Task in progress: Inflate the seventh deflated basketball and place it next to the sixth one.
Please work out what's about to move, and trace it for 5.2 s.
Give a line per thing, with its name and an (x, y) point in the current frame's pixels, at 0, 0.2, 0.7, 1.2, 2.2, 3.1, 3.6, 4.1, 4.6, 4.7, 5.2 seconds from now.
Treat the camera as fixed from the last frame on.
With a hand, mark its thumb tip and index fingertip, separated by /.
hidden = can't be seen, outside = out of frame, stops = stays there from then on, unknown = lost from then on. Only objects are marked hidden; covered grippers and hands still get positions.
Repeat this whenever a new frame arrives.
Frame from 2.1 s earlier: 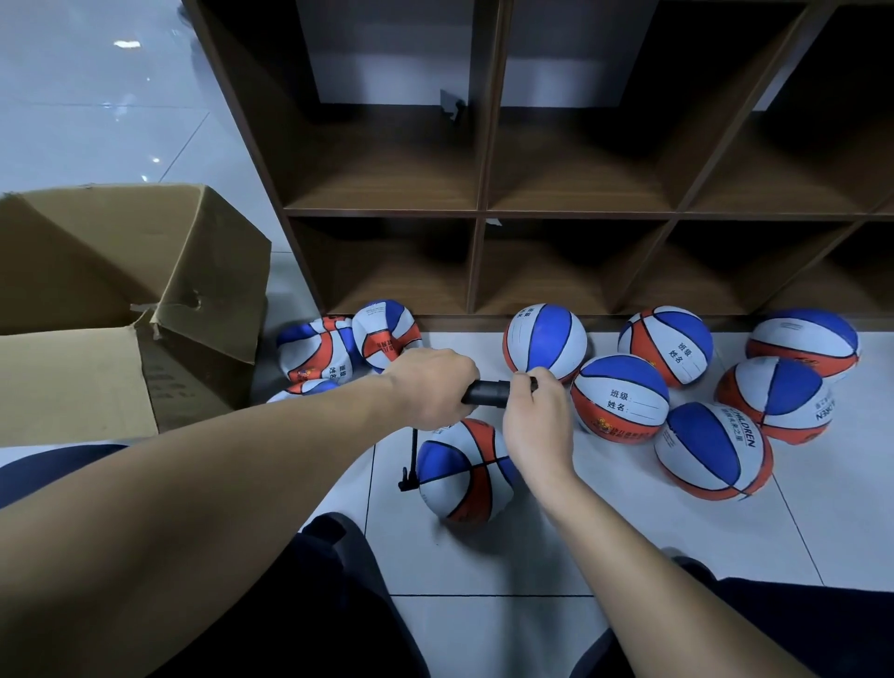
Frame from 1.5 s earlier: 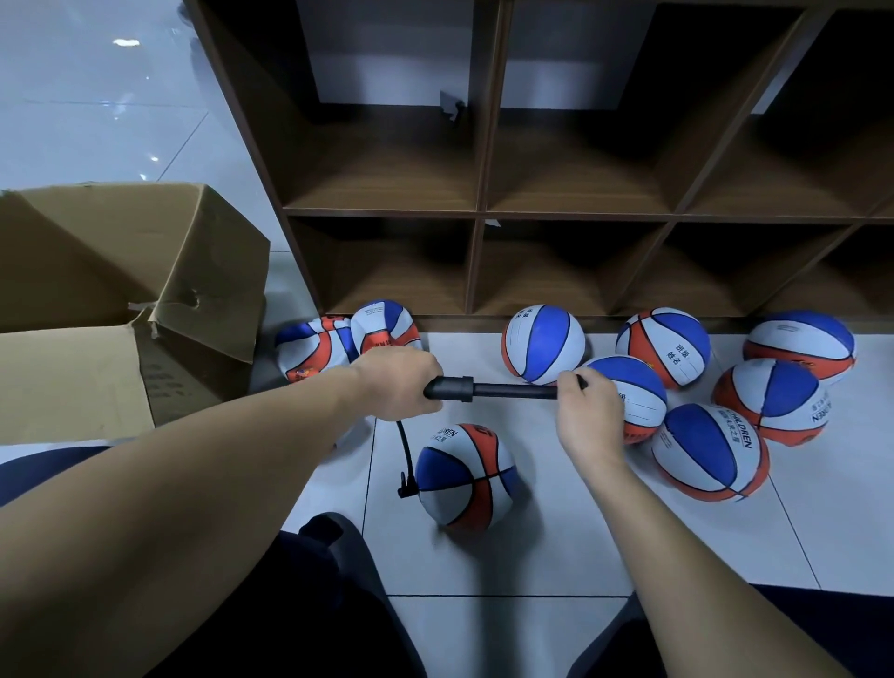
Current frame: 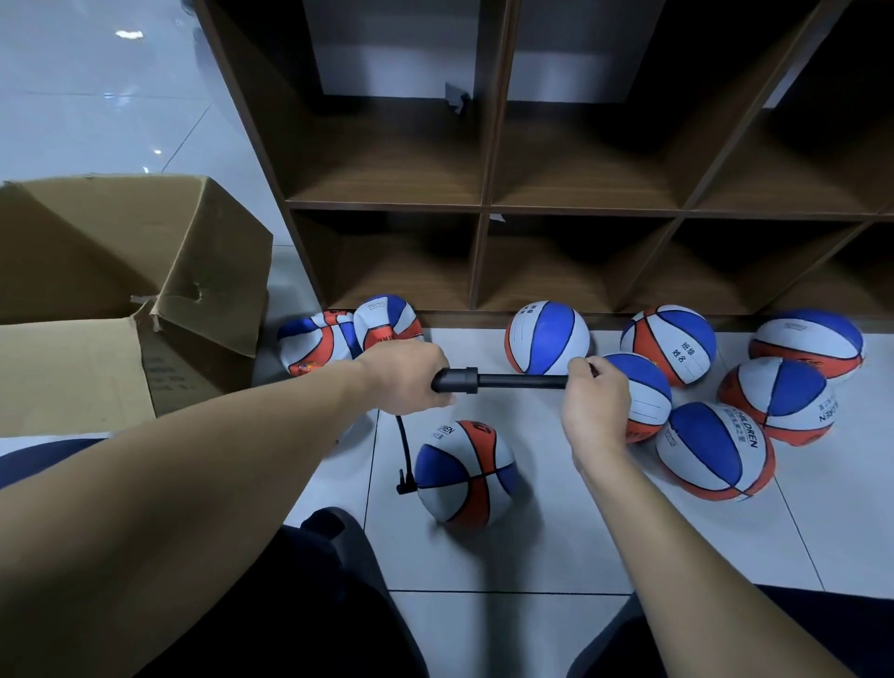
black hand air pump: (447, 380) (459, 381) (472, 391) (445, 377) (474, 387) (477, 376) (454, 367) (420, 376) (451, 386) (449, 383) (463, 386)
red, white and blue basketball: (465, 474) (465, 474) (465, 474) (465, 474) (465, 474) (465, 474) (462, 451) (486, 430) (494, 413) (493, 412) (500, 416)
left hand: (452, 394)/(437, 393) (459, 387)/(440, 392) (476, 397)/(457, 399) (450, 390)/(435, 391) (477, 393)/(459, 392) (476, 376)/(460, 381) (444, 366)/(435, 372) (423, 392)/(403, 388) (476, 404)/(455, 412) (474, 399)/(454, 412) (472, 413)/(463, 410)
right hand: (577, 371)/(578, 387) (552, 369)/(553, 391) (519, 369)/(517, 396) (569, 370)/(573, 382) (518, 366)/(512, 391) (523, 358)/(522, 385) (478, 438)/(469, 428) (466, 475)/(495, 395) (468, 458)/(507, 381) (464, 461)/(504, 383) (468, 469)/(508, 387)

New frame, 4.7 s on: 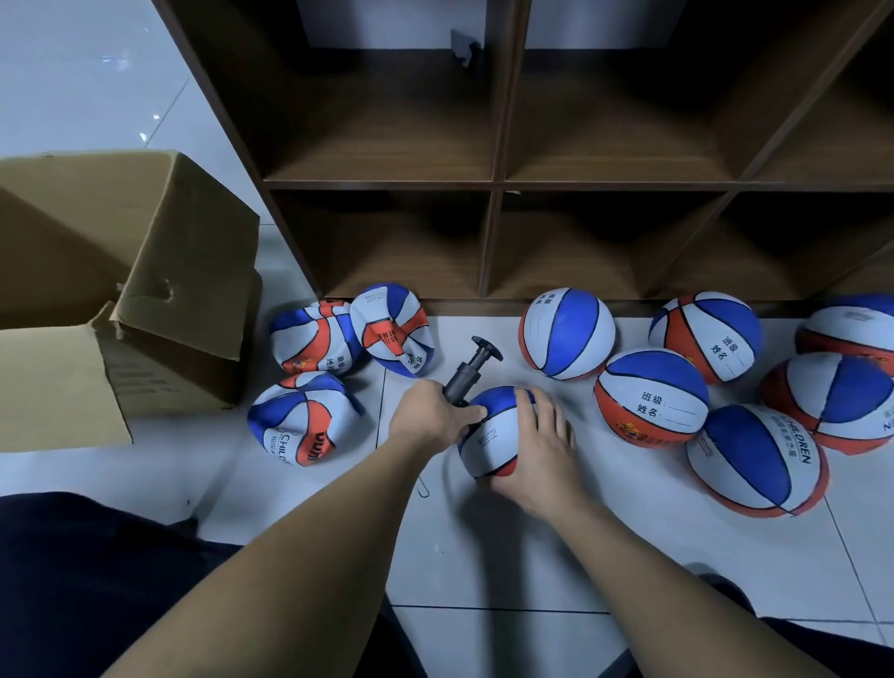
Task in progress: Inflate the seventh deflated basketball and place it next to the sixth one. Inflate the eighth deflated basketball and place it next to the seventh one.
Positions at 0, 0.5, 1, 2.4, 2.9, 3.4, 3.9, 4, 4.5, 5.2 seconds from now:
black hand air pump: (455, 390) (471, 395) (524, 303) (763, 365) (462, 233) (261, 291) (254, 274) (253, 275) (273, 270) (379, 276)
red, white and blue basketball: (506, 433) (511, 437) (585, 400) (851, 508) stops
crumpled red, white and blue basketball: (391, 328) (391, 328) (391, 328) (391, 328) (391, 328) (393, 332) (396, 335) (397, 338) (420, 356) (442, 392)
left hand: (484, 410)/(461, 423) (481, 426)/(471, 422) (541, 345)/(522, 341) (789, 404)/(756, 399) (495, 274)/(467, 280) (271, 324)/(249, 323) (269, 304)/(254, 301) (269, 304)/(253, 302) (282, 301)/(267, 297) (397, 307)/(376, 312)
right hand: (472, 480)/(518, 389) (477, 488)/(522, 394) (570, 465)/(599, 333) (890, 529)/outside (628, 347)/(621, 288) (373, 355)/(386, 287) (357, 339)/(369, 280) (364, 338)/(369, 286) (422, 355)/(402, 299) (415, 373)/(447, 329)

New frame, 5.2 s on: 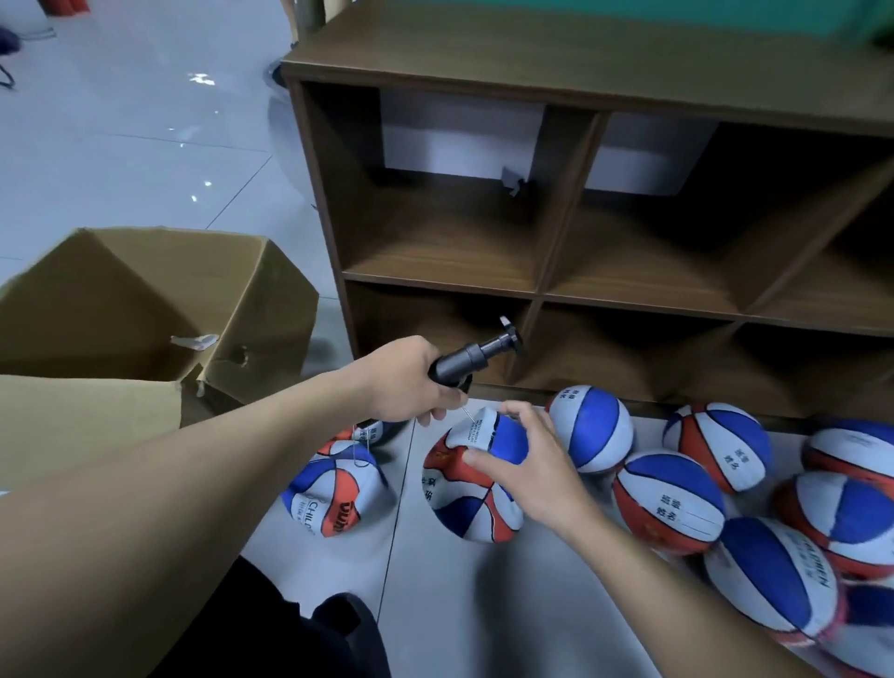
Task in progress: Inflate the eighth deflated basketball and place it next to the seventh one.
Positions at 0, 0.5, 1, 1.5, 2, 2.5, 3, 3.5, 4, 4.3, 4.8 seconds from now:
black hand air pump: (447, 369) (475, 405) (472, 404) (483, 412) (491, 428) (472, 434) (492, 487) (505, 496) (501, 499) (475, 492) (513, 504)
crumpled red, white and blue basketball: (478, 475) (491, 508) (493, 508) (503, 508) (512, 517) (531, 535) (543, 568) (555, 548) stops
left hand: (460, 397)/(442, 400) (491, 439)/(469, 434) (482, 436)/(463, 437) (483, 443)/(471, 437) (494, 460)/(485, 453) (483, 465)/(462, 463) (476, 501)/(467, 498) (485, 500)/(488, 500) (495, 506)/(485, 501) (476, 505)/(460, 495) (500, 502)/(485, 504)
right hand: (465, 456)/(495, 418) (469, 473)/(502, 443) (471, 470)/(507, 438) (466, 474)/(503, 455) (465, 473)/(526, 482) (486, 499)/(518, 470) (507, 561)/(516, 523) (584, 479)/(565, 504) (557, 487)/(559, 509) (620, 510)/(616, 530) (591, 493)/(579, 513)

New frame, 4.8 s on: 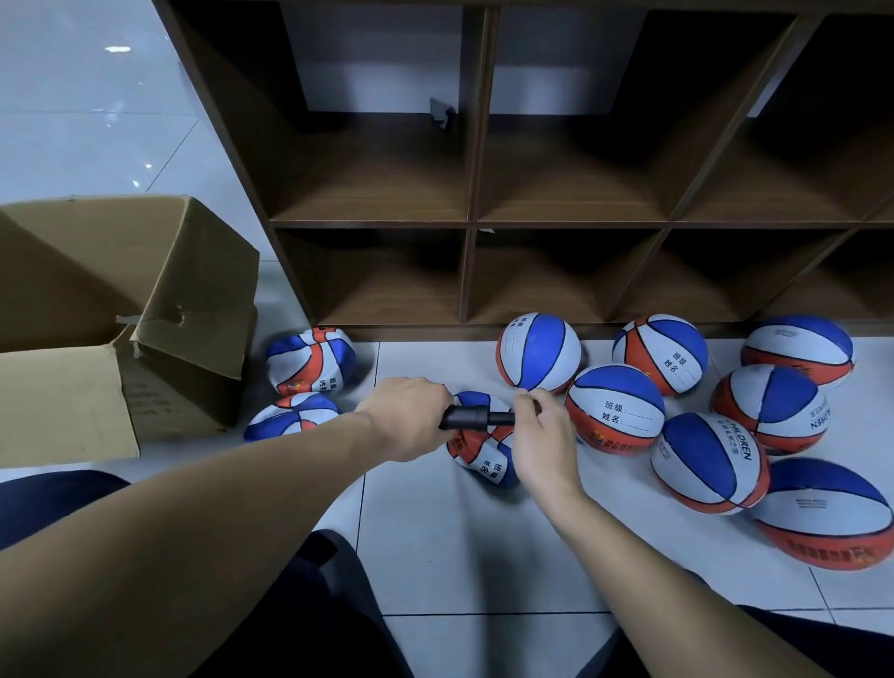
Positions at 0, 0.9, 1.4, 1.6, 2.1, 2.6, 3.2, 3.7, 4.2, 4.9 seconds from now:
black hand air pump: (455, 418) (439, 411) (463, 422) (469, 421) (447, 415) (460, 419) (436, 401) (461, 406) (471, 411) (449, 408)
left hand: (445, 419)/(432, 423) (434, 415)/(423, 418) (447, 423)/(436, 427) (457, 422)/(441, 424) (441, 421)/(428, 420) (453, 419)/(436, 422) (433, 407)/(417, 409) (452, 414)/(440, 416) (463, 418)/(449, 418) (440, 410)/(427, 416)
right hand: (525, 397)/(514, 416) (559, 399)/(559, 423) (522, 399)/(520, 424) (513, 395)/(511, 420) (567, 401)/(578, 417) (519, 403)/(522, 422) (562, 386)/(570, 406) (531, 384)/(535, 407) (519, 388)/(524, 412) (538, 389)/(543, 410)

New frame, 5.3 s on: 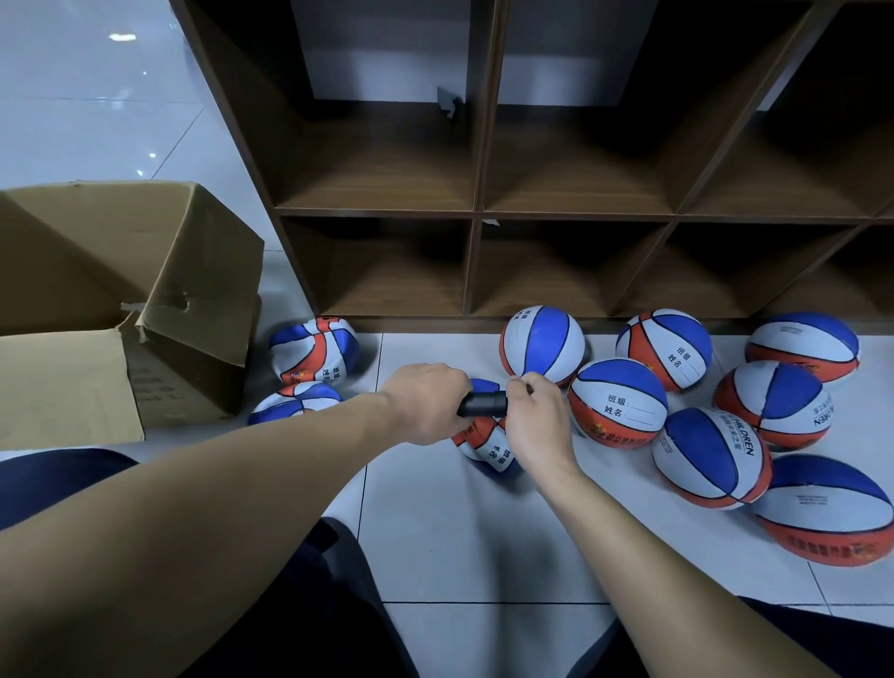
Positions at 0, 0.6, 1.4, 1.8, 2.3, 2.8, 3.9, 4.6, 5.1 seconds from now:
black hand air pump: (472, 404) (440, 389) (478, 405) (446, 394) (469, 398) (480, 402) (475, 407) (450, 397) (472, 388)
left hand: (464, 407)/(448, 409) (436, 394)/(420, 398) (471, 407)/(452, 408) (445, 402)/(431, 403) (460, 403)/(447, 404) (475, 407)/(458, 407) (467, 410)/(450, 412) (451, 410)/(436, 405) (458, 392)/(447, 395)
right hand: (518, 381)/(516, 406) (574, 377)/(579, 399) (525, 382)/(523, 406) (579, 378)/(590, 396) (553, 378)/(557, 399) (528, 378)/(527, 402) (534, 385)/(529, 408) (565, 382)/(565, 408) (572, 372)/(568, 395)

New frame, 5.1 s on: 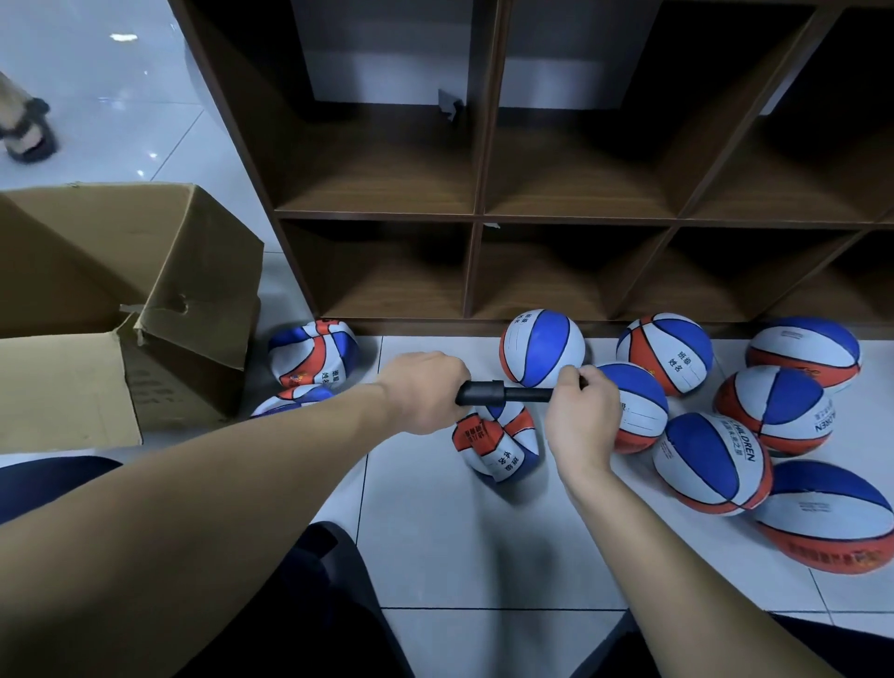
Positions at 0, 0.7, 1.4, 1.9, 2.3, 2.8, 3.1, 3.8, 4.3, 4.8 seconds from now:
black hand air pump: (472, 393) (476, 397) (461, 406) (471, 415) (444, 395) (467, 409) (473, 416) (446, 401) (475, 414) (442, 402)
left hand: (459, 397)/(447, 400) (472, 404)/(456, 406) (449, 412)/(440, 412) (465, 422)/(448, 421) (438, 403)/(428, 405) (457, 416)/(443, 415) (467, 423)/(450, 423) (441, 406)/(427, 410) (469, 418)/(451, 418) (438, 412)/(427, 410)
right hand: (573, 377)/(569, 400) (542, 372)/(546, 401) (539, 391)/(542, 414) (521, 390)/(516, 417) (579, 381)/(584, 402) (538, 388)/(539, 414) (523, 392)/(520, 418) (564, 387)/(564, 409) (525, 392)/(524, 416) (564, 394)/(568, 413)

